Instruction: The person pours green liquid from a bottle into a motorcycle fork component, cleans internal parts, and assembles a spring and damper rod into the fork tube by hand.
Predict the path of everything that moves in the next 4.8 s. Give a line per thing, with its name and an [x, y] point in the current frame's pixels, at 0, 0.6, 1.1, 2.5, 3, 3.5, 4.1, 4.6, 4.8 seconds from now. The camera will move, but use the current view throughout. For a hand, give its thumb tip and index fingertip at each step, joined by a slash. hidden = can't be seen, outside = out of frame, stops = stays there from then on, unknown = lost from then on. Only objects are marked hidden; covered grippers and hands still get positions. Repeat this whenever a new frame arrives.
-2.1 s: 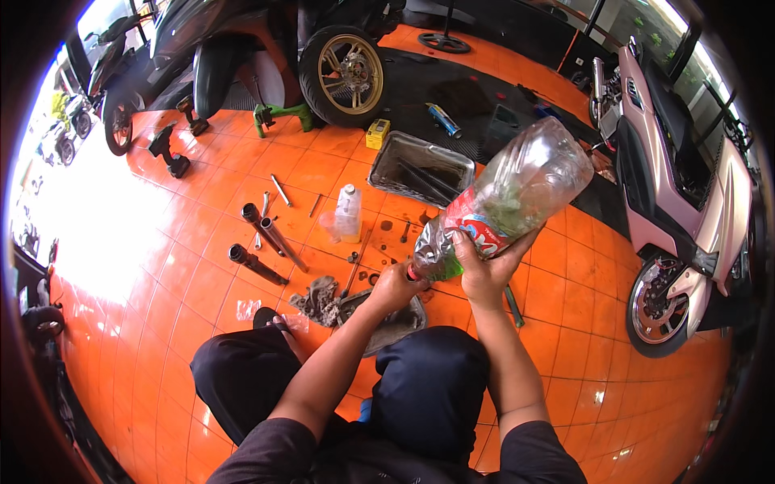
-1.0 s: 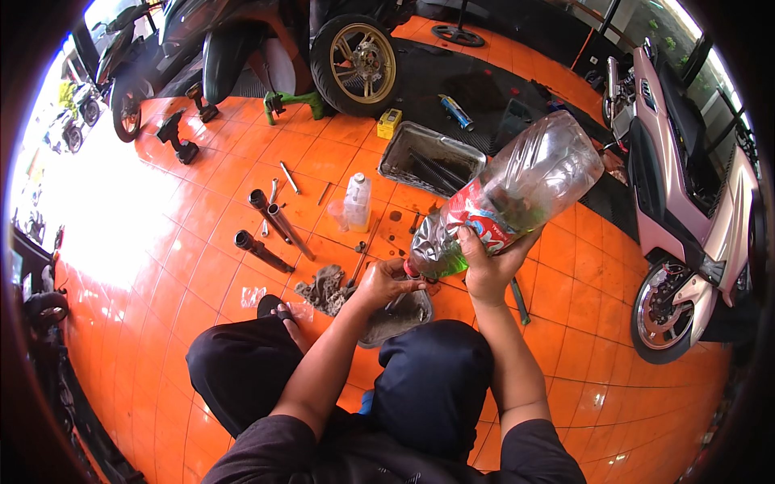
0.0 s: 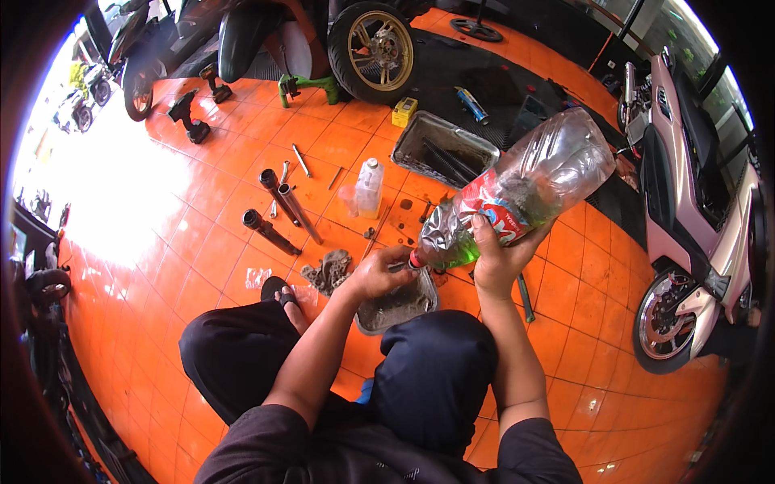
clear plastic bottle with red label: [515, 194] [505, 198] [498, 200] [510, 197] [512, 188] [512, 197] [495, 221] [497, 209] [508, 208]
left hand: [415, 277]/[414, 259] [416, 273]/[410, 261] [410, 287]/[401, 283] [427, 265]/[420, 253] [426, 274]/[426, 263] [429, 264]/[424, 254] [414, 274]/[408, 277] [403, 286]/[393, 278] [410, 278]/[400, 271]
right hand: [482, 220]/[546, 191] [485, 216]/[539, 189] [484, 213]/[531, 193] [492, 215]/[538, 189] [475, 227]/[537, 190] [499, 214]/[540, 188] [498, 217]/[524, 210] [486, 219]/[522, 204] [497, 217]/[533, 204]

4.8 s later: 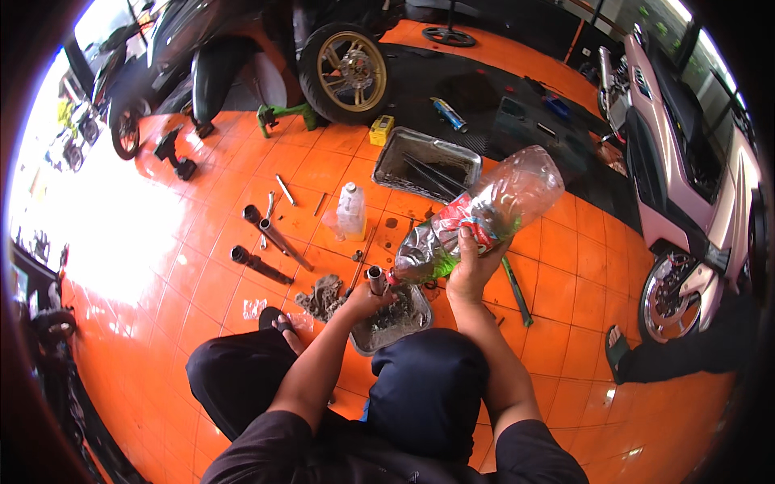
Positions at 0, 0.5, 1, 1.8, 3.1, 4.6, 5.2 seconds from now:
clear plastic bottle with red label: [478, 218] [482, 262] [502, 264] [492, 285] stops
chrome inner fork tube: [377, 284] [395, 301] [385, 294] [401, 301] [388, 303] [448, 283] [398, 289]
dirty patterned rag: [321, 298] [321, 298] [321, 298] [321, 298] [321, 298] [397, 299] [386, 273]
left hand: [396, 298]/[385, 291] [417, 307]/[404, 307] [408, 296]/[396, 298] [437, 300]/[435, 288] [339, 310]/[329, 303] [410, 304]/[397, 283] [360, 258]/[387, 258]
right hand: [466, 230]/[504, 210] [502, 253]/[500, 249] [506, 264]/[492, 260] [400, 308]/[426, 277] [414, 263]/[428, 275] [492, 243]/[501, 262] [441, 309]/[452, 309]

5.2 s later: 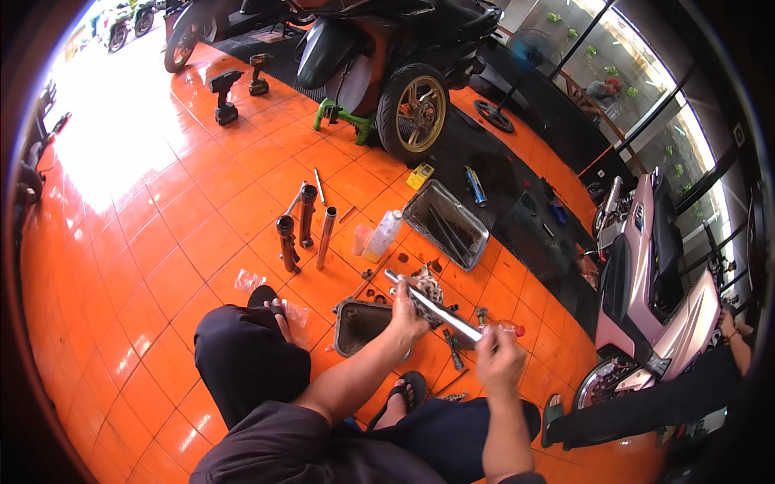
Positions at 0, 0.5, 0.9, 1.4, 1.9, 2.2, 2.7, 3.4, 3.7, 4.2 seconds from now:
chrome inner fork tube: [438, 310] [450, 314] [439, 338] [448, 305] [453, 300] [449, 306] [430, 340] [333, 347] [319, 351] [320, 258]
dirty patterned rag: [424, 295] [453, 305] [398, 279] [462, 320] [465, 317] [452, 335] [419, 370] [391, 389] [334, 393] [334, 393]
left hand: [401, 276]/[426, 284] [456, 296]/[464, 296] [404, 267]/[406, 272] [456, 296]/[465, 301] [467, 300]/[472, 304] [462, 313]/[463, 314] [441, 283]/[439, 299] [361, 294]/[359, 306] [311, 310]/[316, 317] [325, 317]/[329, 330]
right hand: [484, 330]/[488, 333] [467, 366]/[450, 377] [469, 394]/[476, 387] [455, 350]/[455, 352] [468, 330]/[456, 320] [452, 344]/[457, 332] [413, 381]/[414, 370] [388, 389]/[398, 385] [330, 369]/[327, 338] [312, 259]/[320, 257]

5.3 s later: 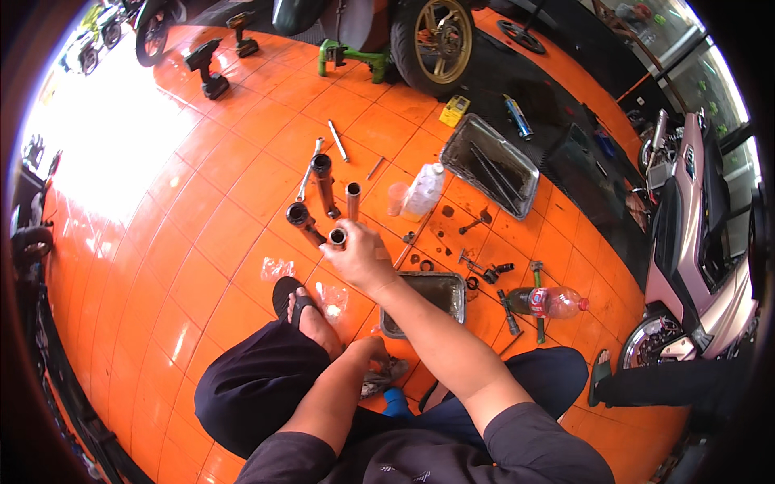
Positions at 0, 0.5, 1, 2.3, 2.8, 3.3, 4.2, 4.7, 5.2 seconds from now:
damper rod with small spring: [472, 224] [474, 224] [458, 251] [413, 307] [416, 315] [415, 304] [415, 312] [417, 309] [446, 301]
left hand: [389, 368]/[379, 363] [398, 363]/[385, 363] [393, 309]/[383, 313] [399, 320]/[390, 312] [401, 316]/[389, 304] [400, 317]/[391, 309] [400, 315]/[392, 308] [424, 310]/[428, 316] [447, 312]/[447, 308]
right hand: [325, 246]/[339, 224] [473, 218]/[479, 220] [474, 248]/[470, 250] [421, 315]/[420, 303] [428, 321]/[427, 314] [424, 313]/[423, 302] [426, 318]/[432, 313] [423, 315]/[418, 312] [453, 311]/[454, 301]

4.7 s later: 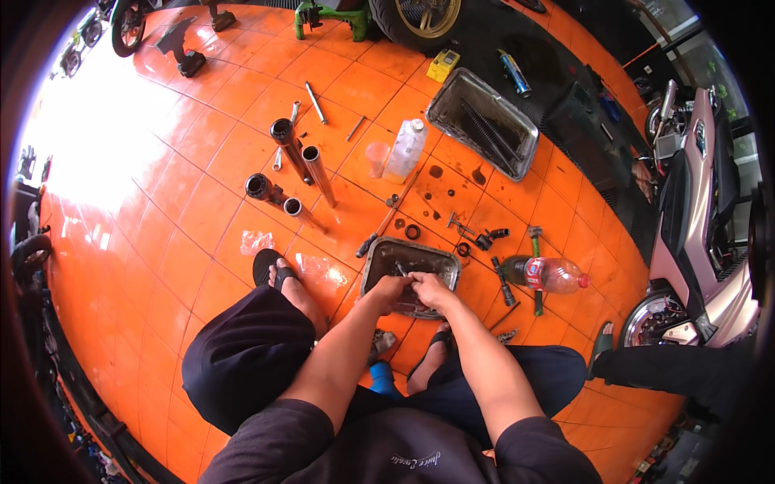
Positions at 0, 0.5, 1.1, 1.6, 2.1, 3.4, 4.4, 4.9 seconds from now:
chrome inner fork tube: [305, 215] [305, 215] [305, 215] [305, 215] [305, 215] [305, 215] [339, 237] [395, 340]
dirty patterned rag: [381, 346] [381, 346] [350, 344] [417, 331] [444, 338] [352, 369] stops
damper rod with small spring: [407, 276] [436, 272] [422, 280] [440, 291] [471, 303] [310, 193] [338, 257] hidden
left hand: [411, 278]/[416, 284] [434, 282]/[434, 276] [364, 355]/[361, 344] [416, 311]/[412, 296] [440, 269]/[427, 278] [338, 221]/[293, 204] [369, 229]/[361, 225] [426, 306]/[407, 314]
right hand: [410, 283]/[405, 281] [440, 280]/[443, 269] [438, 269]/[442, 271] [449, 288]/[449, 294] [504, 300]/[495, 304] [317, 179]/[327, 176] [366, 279]/[352, 238] [440, 395]/[457, 378]

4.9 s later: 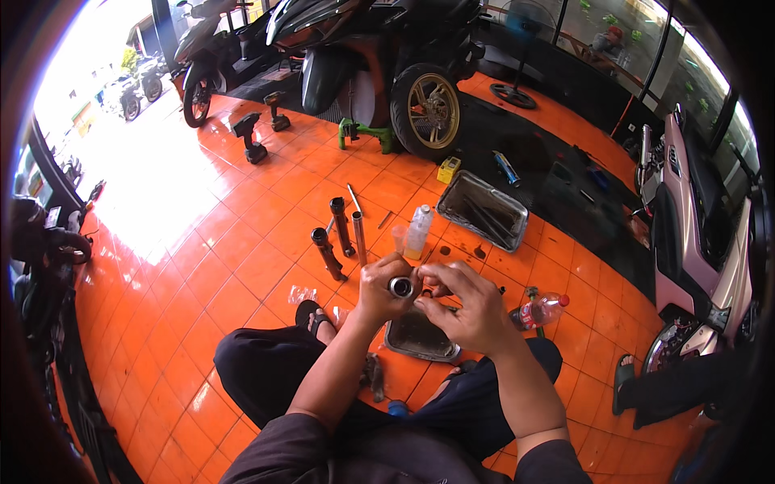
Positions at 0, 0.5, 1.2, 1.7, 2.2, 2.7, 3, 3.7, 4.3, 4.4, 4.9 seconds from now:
chrome inner fork tube: [400, 287] [390, 286] [385, 291] [381, 298] [381, 334] [359, 328] [353, 355] [320, 353] [313, 329] [321, 312] [396, 346]
left hand: [418, 272]/[408, 278] [424, 280]/[409, 286] [429, 303]/[425, 293] [406, 347]/[399, 338] [394, 363]/[388, 355] [359, 366]/[356, 358] [345, 371]/[347, 370] [329, 362]/[325, 355] [308, 335]/[309, 332] [317, 320]/[316, 315] [422, 350]/[418, 341]
right hand: [422, 300]/[426, 272] [419, 320]/[418, 301] [437, 303]/[437, 293] [397, 308]/[391, 315] [394, 329]/[384, 332] [374, 349]/[368, 354] [378, 356]/[377, 358] [372, 371]/[368, 356] [373, 353]/[373, 349] [395, 335]/[395, 332] [519, 374]/[531, 358]

